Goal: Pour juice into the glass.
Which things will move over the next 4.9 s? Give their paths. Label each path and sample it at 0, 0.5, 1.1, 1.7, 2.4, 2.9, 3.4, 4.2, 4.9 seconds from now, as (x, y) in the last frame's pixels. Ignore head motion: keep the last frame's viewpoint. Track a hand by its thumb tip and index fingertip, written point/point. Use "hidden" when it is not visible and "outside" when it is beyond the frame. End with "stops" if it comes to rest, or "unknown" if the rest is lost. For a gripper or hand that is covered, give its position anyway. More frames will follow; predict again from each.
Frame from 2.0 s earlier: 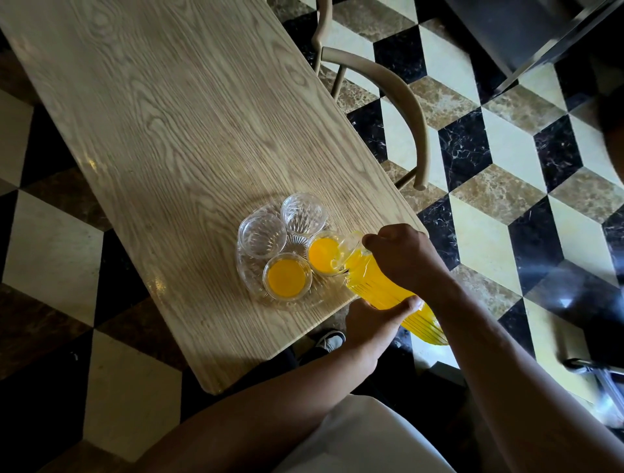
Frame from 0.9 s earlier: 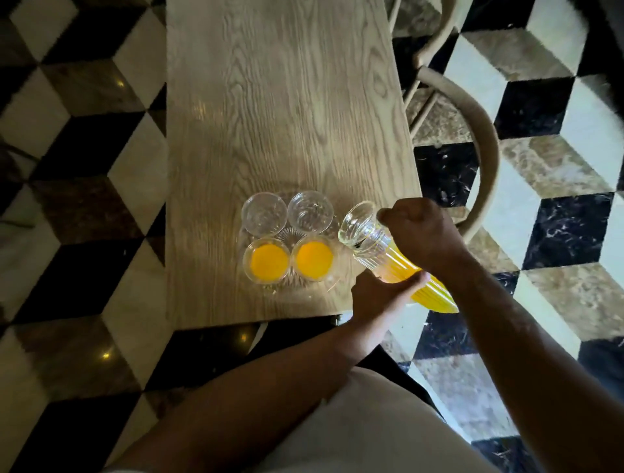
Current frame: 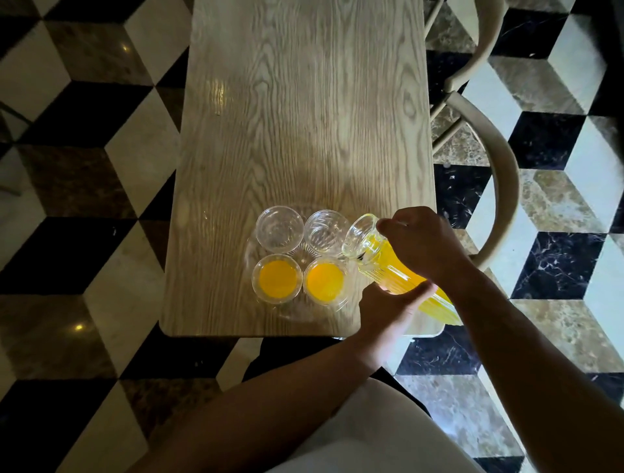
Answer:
ribbed glass pitcher: (400, 270) (393, 264) (386, 261) (384, 257) (382, 257) (381, 258) (382, 258) (389, 265) (392, 328)
left hand: (440, 283)/(399, 304) (434, 274)/(394, 300) (430, 267)/(400, 298) (433, 258)/(407, 289) (434, 258)/(410, 288) (435, 259)/(417, 290) (438, 265)/(420, 291) (425, 283)/(396, 297) (418, 358)/(377, 338)
right hand: (383, 219)/(399, 239) (370, 212)/(384, 230) (359, 207)/(370, 225) (356, 205)/(362, 214) (356, 206)/(364, 220) (357, 210)/(366, 224) (356, 209)/(363, 222) (376, 209)/(391, 236) (415, 294)/(416, 324)

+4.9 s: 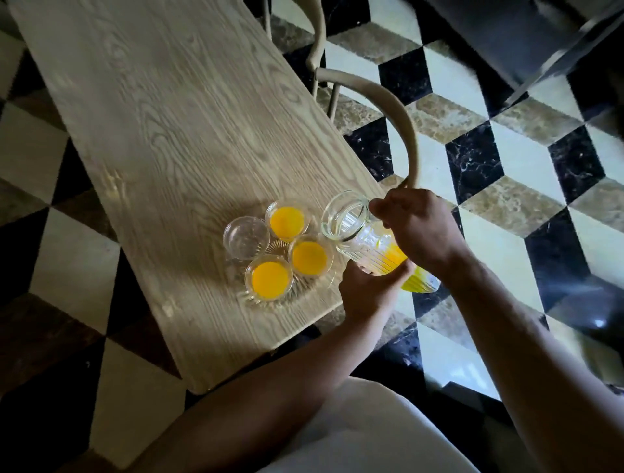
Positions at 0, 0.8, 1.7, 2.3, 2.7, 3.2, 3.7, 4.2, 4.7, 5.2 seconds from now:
ribbed glass pitcher: (378, 248) (331, 434) (147, 413) (179, 351) (195, 317) (188, 294) (192, 280) (201, 282) (207, 277) (217, 281)
left hand: (411, 260)/(375, 271) (367, 454)/(306, 438) (180, 441)/(144, 403) (200, 385)/(169, 351) (195, 361)/(189, 329) (186, 339)/(174, 303) (191, 326)/(182, 294) (202, 329)/(190, 296) (197, 307)/(200, 301) (210, 315)/(207, 308)
right hand: (375, 202)/(390, 226) (340, 406)/(344, 435) (162, 372)/(139, 410) (185, 308)/(189, 338) (223, 279)/(202, 312) (227, 250)/(201, 271) (235, 234)/(206, 247) (246, 229)/(215, 245) (252, 225)/(231, 249) (257, 222)/(240, 250)

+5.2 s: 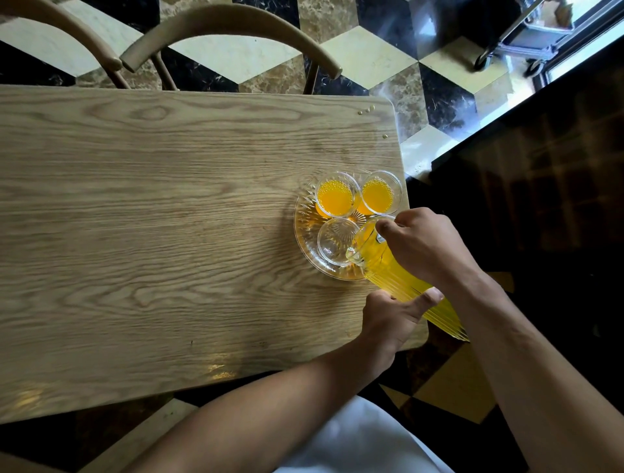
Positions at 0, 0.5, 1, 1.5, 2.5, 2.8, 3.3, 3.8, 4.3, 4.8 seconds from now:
ribbed glass pitcher: (408, 278) (407, 274) (407, 272) (410, 272) (417, 270) (415, 263) (419, 255) (419, 257) (419, 280) (439, 322)
left hand: (447, 292)/(399, 302) (449, 288)/(408, 304) (448, 284)/(415, 301) (450, 285)/(427, 307) (453, 277)/(428, 300) (449, 270)/(427, 291) (450, 269)/(432, 278) (432, 270)/(421, 289) (457, 291)/(411, 310) (460, 340)/(417, 325)
right hand: (380, 216)/(394, 244) (374, 215)/(390, 241) (368, 214)/(386, 239) (366, 212)/(387, 235) (360, 208)/(386, 228) (349, 209)/(378, 226) (338, 209)/(368, 226) (338, 206)/(370, 222) (390, 211)/(402, 244) (466, 271)/(479, 319)

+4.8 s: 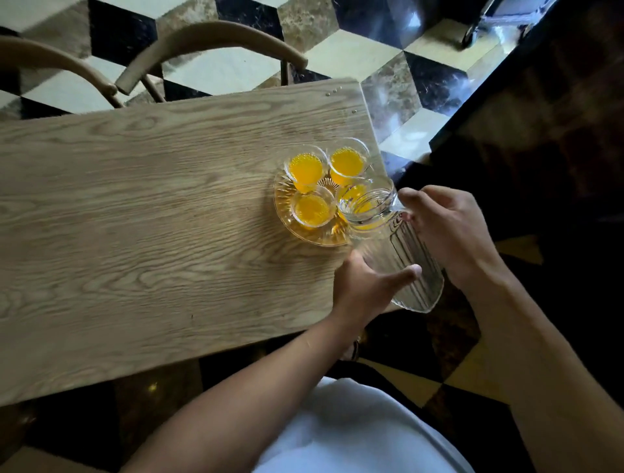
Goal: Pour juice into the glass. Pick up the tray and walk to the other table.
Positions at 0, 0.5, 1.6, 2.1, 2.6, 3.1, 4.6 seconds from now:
ribbed glass pitcher: (392, 249) (361, 310) (199, 187) (199, 179) (200, 175) (200, 178) (198, 182)
left hand: (421, 268)/(387, 267) (381, 331)/(340, 300) (199, 230)/(194, 185) (201, 225)/(198, 182) (202, 224)/(200, 178) (201, 230)/(182, 174) (280, 250)/(277, 242)
right hand: (399, 189)/(407, 224) (397, 297)/(387, 309) (189, 230)/(188, 222) (194, 221)/(190, 214) (193, 214)/(187, 205) (194, 224)/(207, 199) (394, 235)/(394, 223)

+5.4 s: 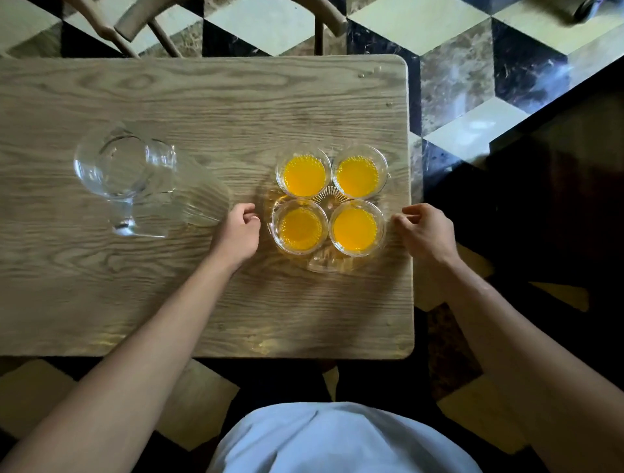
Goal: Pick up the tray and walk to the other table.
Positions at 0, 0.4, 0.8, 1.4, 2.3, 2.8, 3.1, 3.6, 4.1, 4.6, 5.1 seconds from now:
round glass tray with four glasses: (328, 207) (328, 207) (328, 208) (329, 208) (334, 231) (332, 265) (322, 289) (295, 330) (214, 404) outside outside
left hand: (254, 220)/(253, 209) (269, 203)/(262, 197) (275, 200)/(270, 202) (270, 203)/(272, 204) (274, 218)/(275, 223) (266, 248)/(268, 254) (254, 273)/(256, 278) (226, 343)/(229, 345) (162, 439)/(166, 442) outside outside
right hand: (396, 211)/(403, 208) (386, 200)/(388, 208) (385, 202)/(385, 209) (384, 201)/(385, 210) (394, 222)/(396, 229) (397, 257)/(401, 262) (390, 276)/(394, 283) (353, 295)/(359, 301) (256, 341)/(264, 344) (115, 407)/(116, 415) outside

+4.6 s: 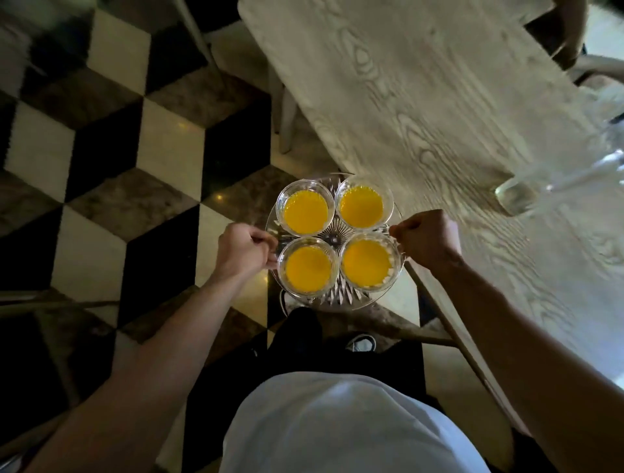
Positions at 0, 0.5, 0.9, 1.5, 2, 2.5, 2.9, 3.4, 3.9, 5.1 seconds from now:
round glass tray with four glasses: (334, 242) (234, 184) (173, 140) (98, 37) outside outside outside outside outside outside
left hand: (259, 247)/(269, 244) (172, 200)/(175, 199) (113, 176)/(120, 169) (40, 75)/(45, 71) outside outside outside outside outside outside
right hand: (390, 226)/(392, 231) (285, 157)/(288, 164) (224, 107)/(219, 111) (145, 2)/(144, 5) outside outside outside outside outside outside

